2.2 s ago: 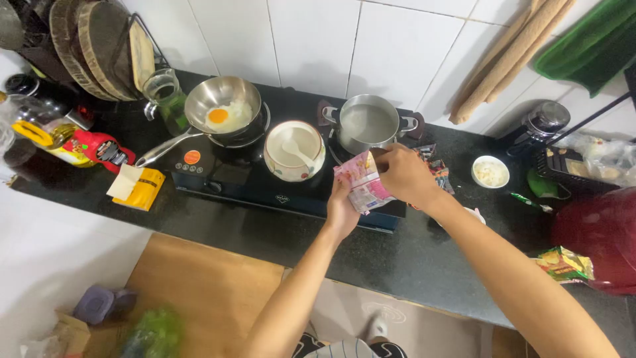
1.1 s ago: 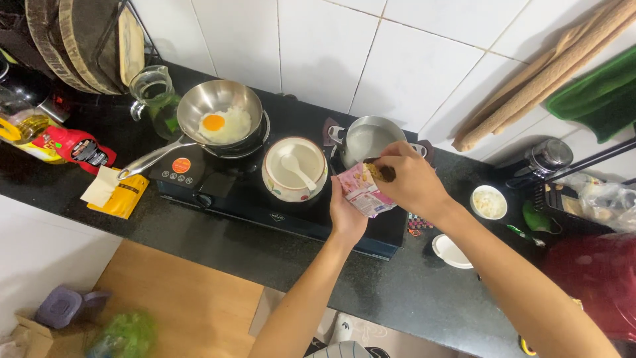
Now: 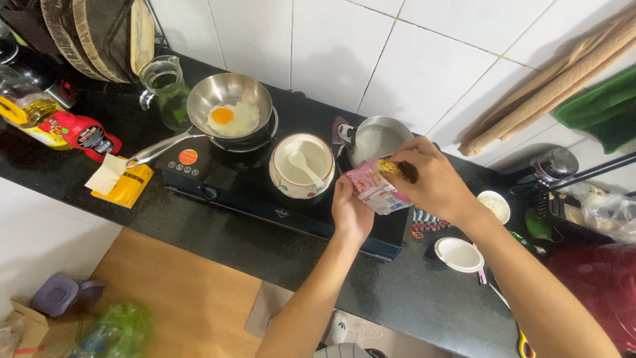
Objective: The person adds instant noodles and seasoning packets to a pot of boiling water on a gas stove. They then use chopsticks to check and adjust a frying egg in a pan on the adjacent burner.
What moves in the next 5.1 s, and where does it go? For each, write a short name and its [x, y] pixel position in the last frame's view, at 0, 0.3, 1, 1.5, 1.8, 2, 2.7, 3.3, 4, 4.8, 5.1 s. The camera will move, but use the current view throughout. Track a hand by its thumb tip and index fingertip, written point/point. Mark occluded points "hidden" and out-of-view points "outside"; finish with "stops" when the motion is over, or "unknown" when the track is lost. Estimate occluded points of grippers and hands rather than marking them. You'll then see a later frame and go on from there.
pink noodle packet: [378, 187] [375, 187] [382, 190] [392, 197] [393, 199] [392, 200] [397, 205] [382, 200] [390, 205] [403, 208] [395, 207]
left hand: [342, 177]/[354, 174] [338, 176]/[351, 170] [389, 197]/[368, 172] [363, 186]/[381, 172] [355, 183]/[371, 180] [356, 182]/[366, 183] [360, 188]/[369, 192] [342, 186]/[356, 190] [343, 192]/[354, 199] [384, 207]/[378, 188] [377, 203]/[372, 188]
right hand: [387, 177]/[391, 160] [384, 184]/[388, 165] [395, 180]/[397, 161] [406, 192]/[412, 170] [402, 193]/[408, 177] [403, 198]/[406, 177] [405, 191]/[413, 179] [401, 209]/[408, 179] [415, 200]/[417, 184] [429, 198]/[428, 176] [429, 210]/[427, 185]

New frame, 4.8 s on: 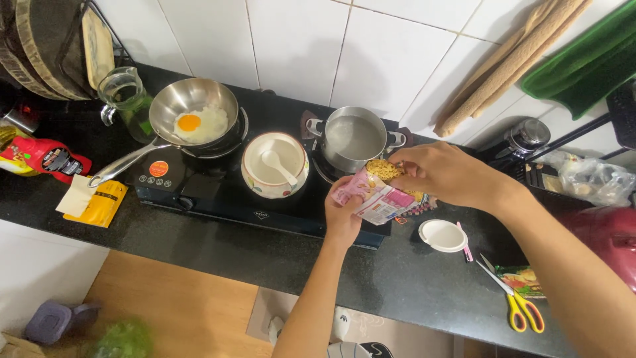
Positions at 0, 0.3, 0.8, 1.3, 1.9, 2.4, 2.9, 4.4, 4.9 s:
pink noodle packet: [376, 197] [367, 196] [388, 196] [390, 190] [383, 203] [381, 212] [380, 216] [372, 191] [368, 182]
left hand: [360, 198]/[353, 178] [352, 194]/[347, 179] [368, 207]/[363, 184] [385, 205]/[384, 168] [371, 210]/[377, 196] [364, 203]/[362, 201] [363, 209]/[359, 207] [374, 191]/[365, 158] [371, 190]/[363, 161]
right hand: [395, 185]/[394, 162] [395, 197]/[393, 171] [412, 189]/[400, 165] [412, 183]/[402, 166] [398, 209]/[389, 192] [391, 211]/[379, 197] [386, 219]/[382, 203] [396, 184]/[392, 163] [390, 186]/[392, 173]

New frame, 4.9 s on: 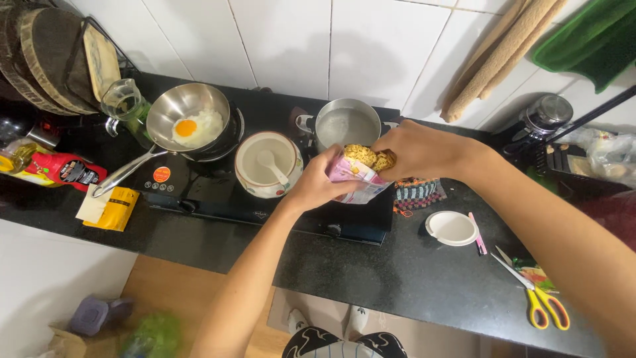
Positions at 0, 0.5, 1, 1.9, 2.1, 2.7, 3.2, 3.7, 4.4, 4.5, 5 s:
pink noodle packet: [358, 179] [352, 168] [343, 157] [329, 142] [326, 139] [317, 157] [320, 170] [330, 166] [342, 167] [339, 167] [338, 151]
small noodle chunk: hidden hidden hidden hidden hidden [347, 78] [343, 133] stops
medium noodle chunk: hidden hidden hidden hidden hidden hidden hidden [329, 142] [336, 135] [331, 134] [330, 116]
left hand: [362, 187]/[354, 157] [363, 171]/[357, 148] [355, 159]/[350, 142] [342, 140]/[336, 127] [339, 138]/[333, 124] [326, 158]/[318, 141] [327, 173]/[319, 160] [343, 167]/[336, 142] [342, 161]/[341, 138] [339, 152]/[340, 130] [340, 155]/[330, 123]
right hand: [378, 183]/[382, 169] [367, 164]/[365, 149] [358, 154]/[357, 135] [343, 135]/[339, 116] [342, 131]/[336, 111] [340, 101]/[347, 87] [345, 119]/[343, 105] [331, 154]/[337, 137] [335, 150]/[327, 136] [333, 152]/[318, 129] [335, 126]/[328, 106]

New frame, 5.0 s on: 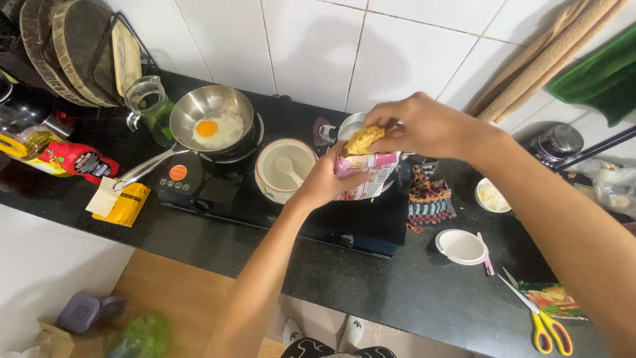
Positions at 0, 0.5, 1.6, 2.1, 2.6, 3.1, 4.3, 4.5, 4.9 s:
pink noodle packet: [366, 173] [334, 186] [339, 209] [347, 218] [352, 208] [354, 205] [405, 255] [421, 254] [422, 252]
medium noodle chunk: [365, 139] [379, 138] [355, 137] stops
large noodle chunk: hidden hidden hidden [356, 214] [366, 195] [378, 145] [371, 156] stops
left hand: [368, 177]/[359, 145] [337, 195]/[327, 170] [348, 220]/[341, 190] [353, 229]/[352, 194] [360, 221]/[350, 189] [358, 219]/[348, 191] [401, 265]/[390, 240] [415, 261]/[397, 247] [421, 264]/[406, 252]
right hand: [372, 150]/[365, 131] [381, 142]/[386, 127] [356, 209]/[349, 200] [378, 219]/[376, 208] [383, 204]/[378, 192] [380, 147]/[386, 132] [424, 270]/[430, 242] [421, 275]/[426, 250] [410, 268]/[418, 248]

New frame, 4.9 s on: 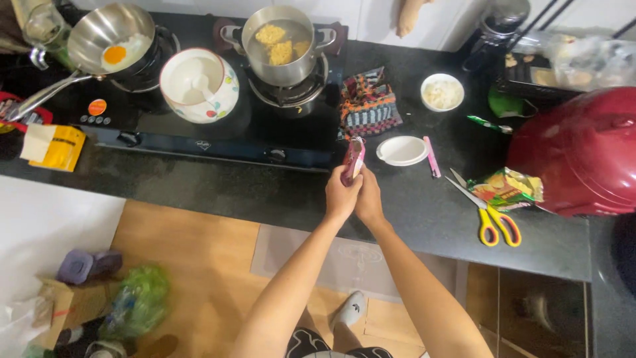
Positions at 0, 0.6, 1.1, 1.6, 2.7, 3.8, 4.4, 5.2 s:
pink noodle packet: [354, 160] [348, 155] [335, 167] stops
green noodle packet: [507, 189] [507, 189] [507, 189] [490, 194] [386, 159] [251, 44] [223, 58] [216, 73]
square yellow noodle block: hidden hidden hidden [495, 186] [384, 149] outside [279, 13] [210, 10]
left hand: [362, 176]/[349, 167] [343, 180]/[328, 167] [421, 206]/[420, 188] [510, 221]/[477, 170] [416, 180]/[363, 129] [275, 69]/[204, 12] [248, 83]/[188, 25] [246, 102]/[207, 39]
right hand: [351, 181]/[359, 161] [349, 181]/[371, 155] [478, 185]/[482, 179] [500, 194]/[495, 181] [388, 161]/[401, 155] outside [288, 17]/[300, 15] [203, 79]/[208, 74]

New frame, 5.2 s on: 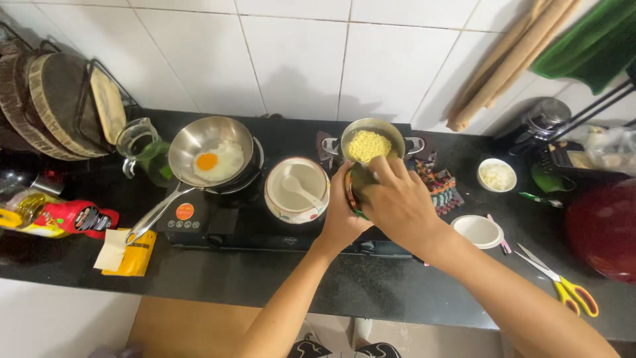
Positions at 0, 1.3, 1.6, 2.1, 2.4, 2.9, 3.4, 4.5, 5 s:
green noodle packet: [358, 191] [370, 196] [374, 197] [368, 194] [365, 190] [367, 180] [388, 189] [592, 266] [583, 266]
clear brown seasoning sachet: hidden hidden hidden hidden hidden hidden [393, 194] [618, 275] outside
left hand: [384, 214]/[349, 163] [393, 211]/[355, 164] [391, 209]/[354, 164] [389, 211]/[348, 165] [389, 209]/[351, 163] [388, 195]/[350, 154] [406, 214]/[368, 161] [590, 293]/[576, 236] [586, 282]/[583, 244]
right hand: [364, 204]/[365, 198] [388, 198]/[382, 190] [393, 202]/[385, 192] [389, 204]/[385, 191] [387, 210]/[371, 192] [373, 191]/[372, 184] [395, 193]/[396, 185] [619, 288]/[610, 274] outside

